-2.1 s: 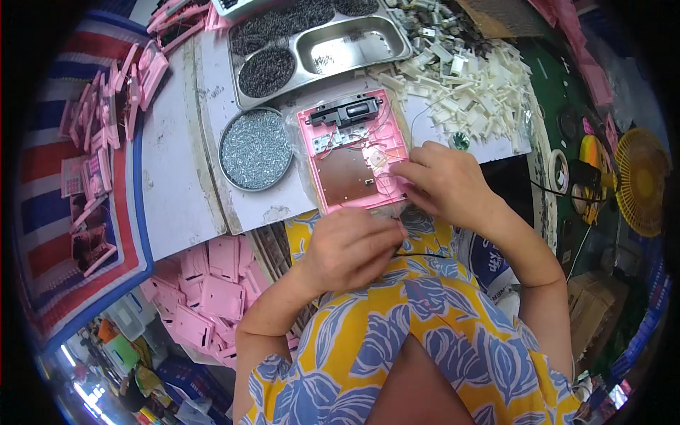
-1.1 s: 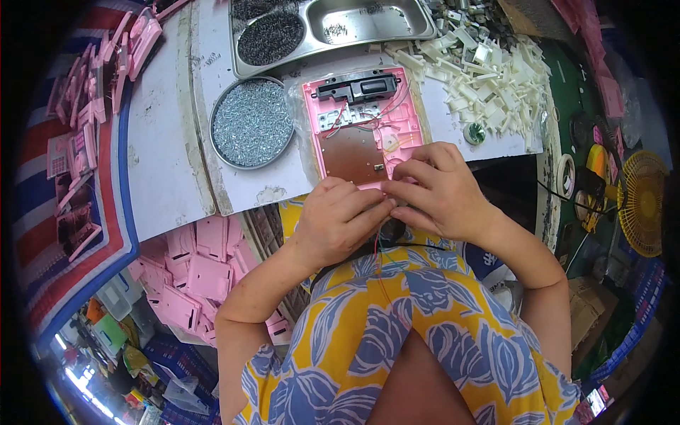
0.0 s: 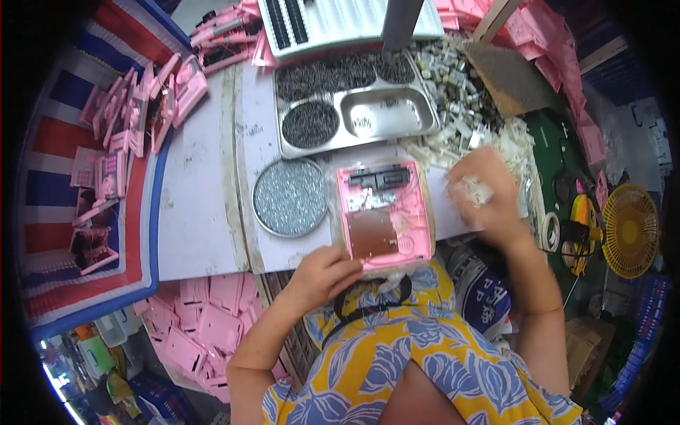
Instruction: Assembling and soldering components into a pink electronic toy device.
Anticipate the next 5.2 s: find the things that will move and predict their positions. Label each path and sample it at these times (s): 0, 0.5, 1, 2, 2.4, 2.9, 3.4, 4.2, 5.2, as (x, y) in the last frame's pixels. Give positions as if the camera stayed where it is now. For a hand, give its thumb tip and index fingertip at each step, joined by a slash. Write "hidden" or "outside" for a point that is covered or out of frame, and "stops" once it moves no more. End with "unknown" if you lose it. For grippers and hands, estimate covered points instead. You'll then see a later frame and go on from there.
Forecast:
white plastic latch: hidden hidden hidden hidden hidden hidden (457, 159) hidden (383, 98)
left hand: (358, 278)/(357, 266) (363, 281)/(364, 269) (358, 277)/(357, 267) (358, 277)/(357, 265) (355, 279)/(356, 265) (357, 277)/(357, 266) (368, 155)/(364, 150) (378, 102)/(376, 96) (375, 77)/(373, 105)
right hand: (450, 190)/(453, 178) (317, 3)/outside outside (409, 251)/(416, 244) (412, 253)/(418, 247) (427, 243)/(425, 233) (452, 167)/(453, 157) (395, 96)/(392, 101) (389, 87)/(392, 112)

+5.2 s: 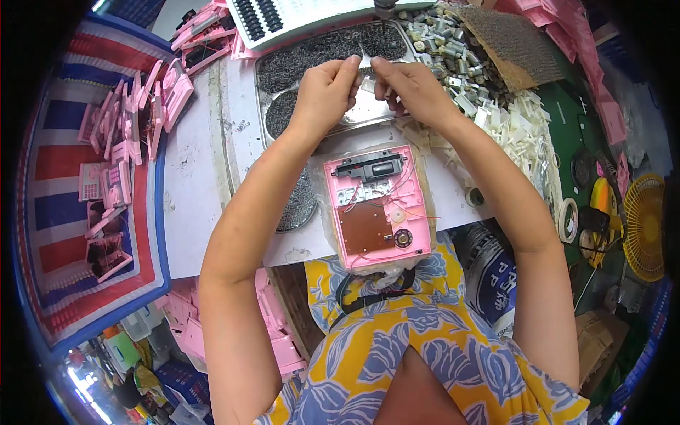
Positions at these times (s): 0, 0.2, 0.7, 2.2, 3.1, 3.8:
white plastic latch: (367, 79) (373, 80) (400, 79) (407, 255) (481, 203) (411, 214)
small metal spring: (362, 69) (368, 69) (380, 79) (392, 256) (471, 192) (394, 216)
left hand: (355, 56)/(357, 87) (361, 56)/(361, 83) (372, 73)/(360, 91) (397, 267)/(396, 254) (400, 218)/(398, 212) (380, 245)/(383, 237)
right hand: (371, 66)/(381, 92) (376, 64)/(385, 89) (391, 90)/(404, 79) (427, 270)/(417, 258) (491, 210)/(466, 188) (425, 220)/(422, 203)

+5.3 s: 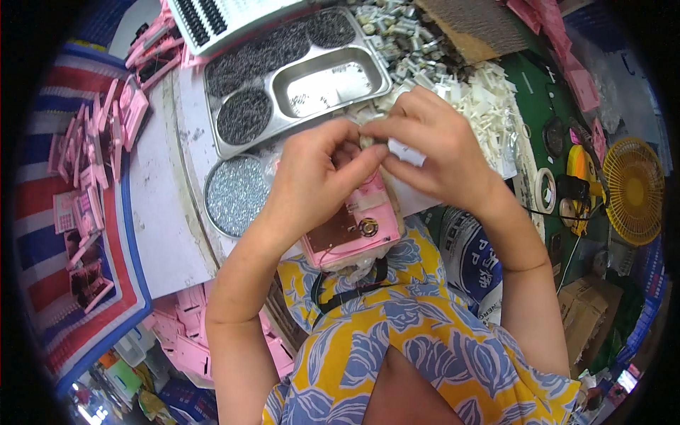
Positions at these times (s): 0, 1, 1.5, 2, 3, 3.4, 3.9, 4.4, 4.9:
small silver motor: (368, 141) (493, 60) (489, 19) (499, 18) (479, 129) (502, 170) (495, 168) (489, 160) (457, 177)
brown cardboard sheet: (475, 25) (468, 18) outside outside (431, 21) (446, 19) (446, 20) (446, 36) (451, 50)
left hand: (375, 160)/(361, 146) (395, 10)/outside (422, 36)/(415, 12) (464, 99)/(472, 68) (358, 53)/(364, 49) (379, 39)/(375, 35) (406, 33)/(404, 25) (410, 19)/(398, 13) (387, 164)/(388, 154)
right hand: (384, 150)/(372, 122) (496, 72)/(489, 56) (494, 31)/(486, 13) (504, 35)/(494, 9) (485, 139)/(480, 115) (517, 185)/(517, 179) (505, 185)/(503, 179) (489, 179)/(486, 145) (451, 185)/(441, 166)

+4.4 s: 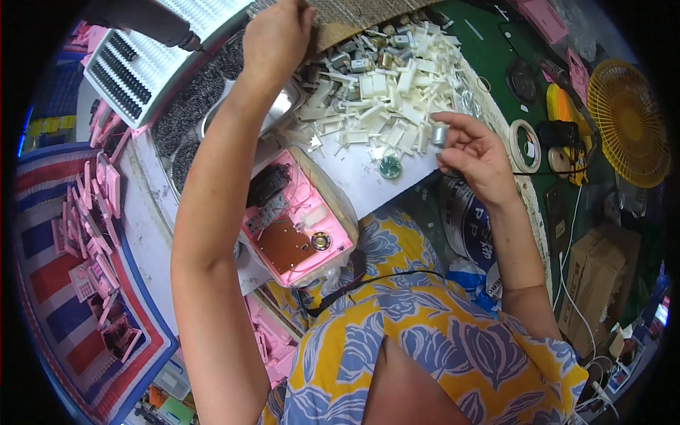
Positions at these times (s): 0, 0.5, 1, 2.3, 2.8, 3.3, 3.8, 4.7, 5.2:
small silver motor: (439, 135) (398, 168) (346, 210) (325, 245) (364, 197) (304, 193) hidden hidden hidden
left hand: (311, 12)/(298, 10) (312, 180)/(312, 168) (341, 235)/(321, 204) (320, 251)/(308, 241) (311, 199)/(298, 189) (266, 227)/(257, 228) (272, 209)/(262, 208) (279, 224)/(270, 220) (301, 255)/(297, 247)
right hand: (442, 157)/(432, 118) (407, 171)/(391, 154) (360, 228)/(340, 189) (346, 252)/(330, 238) (374, 207)/(367, 187) (318, 194)/(310, 180) (300, 206)/(294, 198) (292, 210)/(286, 203) (303, 204)/(297, 200)

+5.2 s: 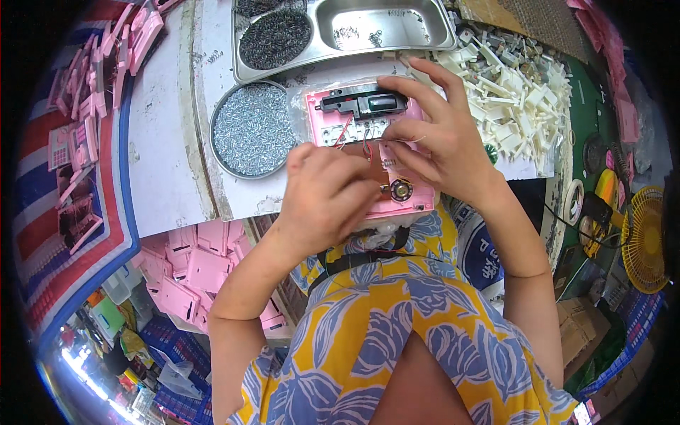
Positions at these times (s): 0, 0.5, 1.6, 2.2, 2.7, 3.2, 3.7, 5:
black soldering iron: hidden hidden (621, 175) (576, 215) (505, 194) stops
left hand: (364, 195)/(373, 183) (379, 170)/(391, 152) (369, 145)/(372, 139) (395, 142)/(390, 134) (393, 143)/(389, 135) (393, 142)/(389, 135) (393, 142)/(389, 133) (399, 139)/(393, 131)
right hand: (400, 141)/(401, 133) (412, 147)/(414, 138) (619, 188)/(618, 188) (572, 196)/(574, 189) (477, 185)/(493, 171) stops

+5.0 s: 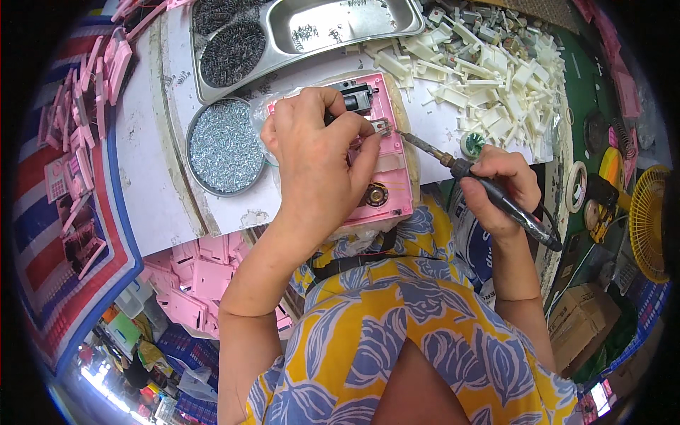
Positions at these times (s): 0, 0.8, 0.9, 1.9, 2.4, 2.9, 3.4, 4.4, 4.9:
black soldering iron: (492, 189) (496, 192) (496, 192) (487, 182) (491, 186) (487, 185) (503, 174) (447, 105) (402, 111)
left hand: (370, 140)/(362, 132) (370, 140)/(362, 132) (370, 140)/(362, 132) (370, 139)/(361, 137) (370, 139)/(360, 135) (372, 141)/(363, 131) (315, 148)/(314, 136) (334, 130)/(329, 130) (334, 137)/(332, 134)
right hand: (457, 182)/(476, 168) (463, 183)/(482, 170) (464, 183)/(483, 170) (453, 173)/(472, 160) (461, 177)/(480, 165) (453, 175)/(472, 162) (476, 164)/(500, 148) (412, 112)/(408, 67) (359, 127)/(349, 69)

